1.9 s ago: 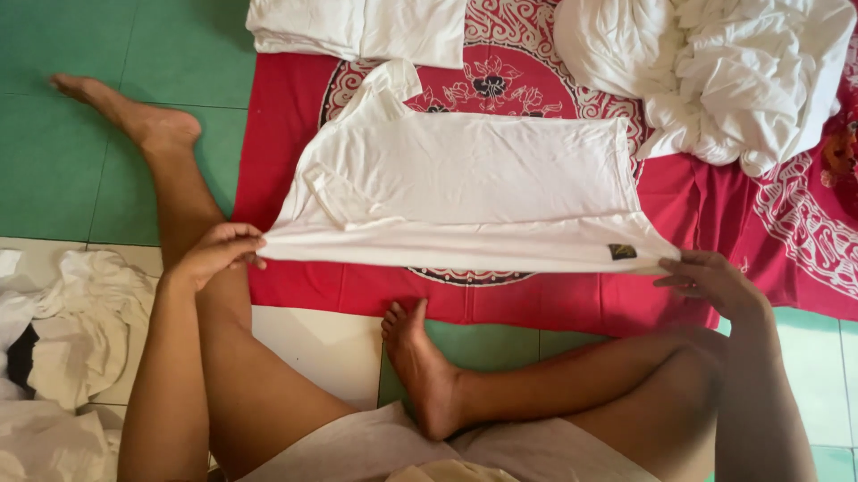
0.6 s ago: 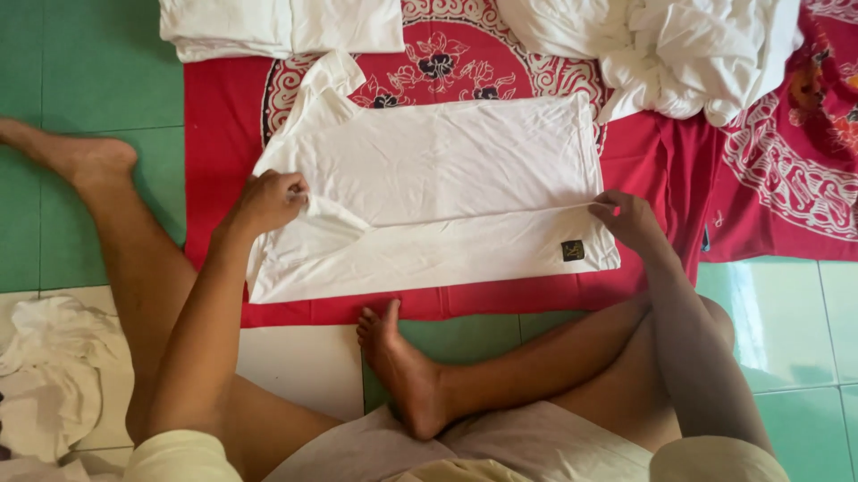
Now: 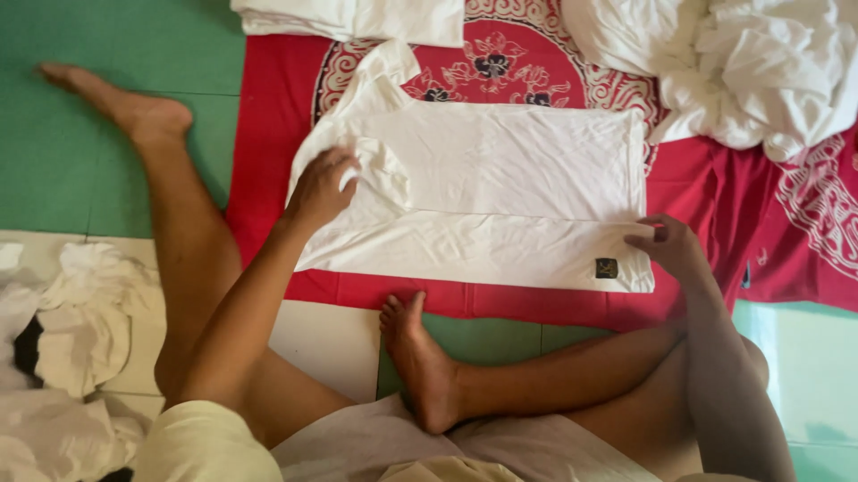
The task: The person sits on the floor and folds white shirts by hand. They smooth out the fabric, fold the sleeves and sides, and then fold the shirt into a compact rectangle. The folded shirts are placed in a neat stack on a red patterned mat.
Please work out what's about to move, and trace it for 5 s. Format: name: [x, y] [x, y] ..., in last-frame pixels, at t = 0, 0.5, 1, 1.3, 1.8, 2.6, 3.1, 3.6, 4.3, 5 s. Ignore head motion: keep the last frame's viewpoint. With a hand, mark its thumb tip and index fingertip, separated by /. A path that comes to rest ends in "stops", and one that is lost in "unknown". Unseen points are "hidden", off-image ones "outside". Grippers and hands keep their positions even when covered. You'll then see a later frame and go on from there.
white T-shirt with black patch: [472, 191] [467, 194] [460, 193] [467, 195] [461, 195] [459, 194] [459, 194] [456, 200] [460, 192] [468, 195]
left hand: [354, 178]/[358, 168] [329, 268]/[334, 215] [310, 269]/[298, 247] [293, 265]/[288, 258] [329, 235]/[314, 219] [366, 266]/[338, 210] [367, 263]/[337, 207] [372, 272]/[329, 202] [370, 270]/[331, 201] [382, 266]/[351, 199]
right hand: [626, 239]/[639, 226] [628, 264]/[635, 261] [627, 280]/[635, 276] [637, 283]/[643, 274] [640, 234]/[645, 216] [507, 276]/[502, 238] [583, 272]/[609, 230] [405, 196]/[395, 172] [442, 139]/[437, 132] [347, 128]/[350, 122]

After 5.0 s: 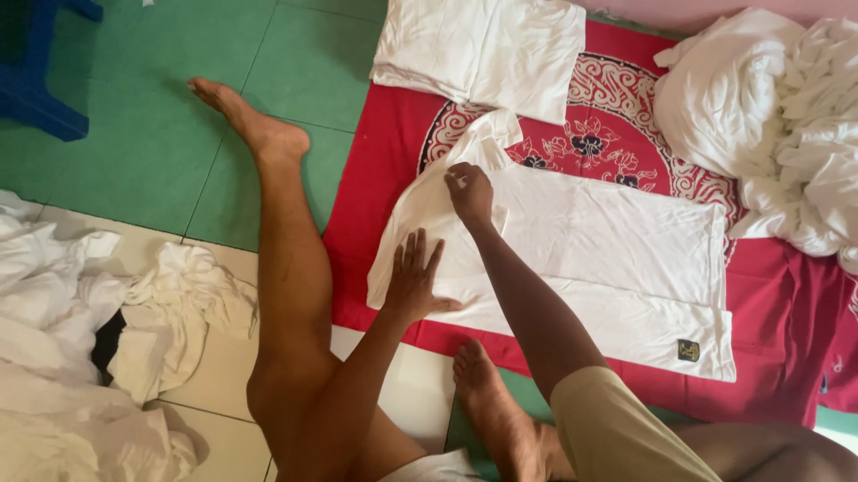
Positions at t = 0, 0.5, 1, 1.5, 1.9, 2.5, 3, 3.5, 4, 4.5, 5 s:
left hand: [463, 311]/[442, 242] [452, 295]/[438, 240] [405, 225]/[433, 252] [394, 220]/[427, 252] [397, 215]/[425, 244] [413, 275]/[405, 257] [464, 307]/[468, 264] [466, 303]/[459, 254] [412, 199]/[396, 181] [414, 180]/[413, 179] [436, 182]/[433, 178]
right hand: [447, 177]/[450, 172] [485, 217]/[494, 204] [462, 279]/[452, 277] [455, 281]/[469, 252] [420, 317]/[420, 298] [481, 290]/[486, 292] [519, 325]/[527, 283] [659, 335]/[685, 290] [678, 303]/[697, 276] [672, 296]/[695, 271] [673, 292]/[696, 267]

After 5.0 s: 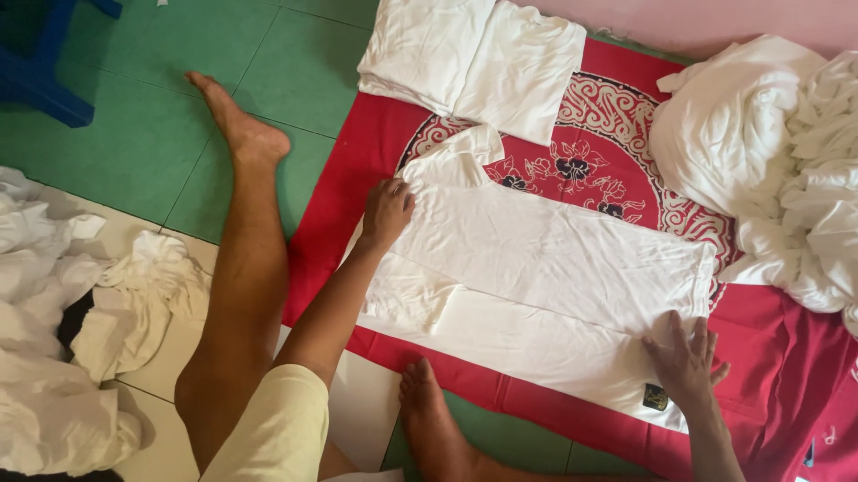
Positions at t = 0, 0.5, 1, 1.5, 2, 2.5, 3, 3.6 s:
white T-shirt with black patch: [534, 284] [520, 284] [520, 284] [520, 284] [520, 284] [520, 284] [535, 295] [516, 288]
left hand: [410, 195]/[408, 190] [427, 228]/[408, 195] [413, 299]/[411, 254] [415, 292]/[408, 246] [410, 293]/[406, 251] [445, 190]/[451, 176] [450, 131]/[431, 112] [435, 129]/[440, 125]
right hand: [644, 335]/[675, 310] [640, 342]/[682, 309] [606, 356]/[627, 314] [622, 359]/[651, 322] [618, 350]/[646, 317] [646, 290]/[667, 261] [682, 258]/[683, 238] [714, 291]/[703, 277]

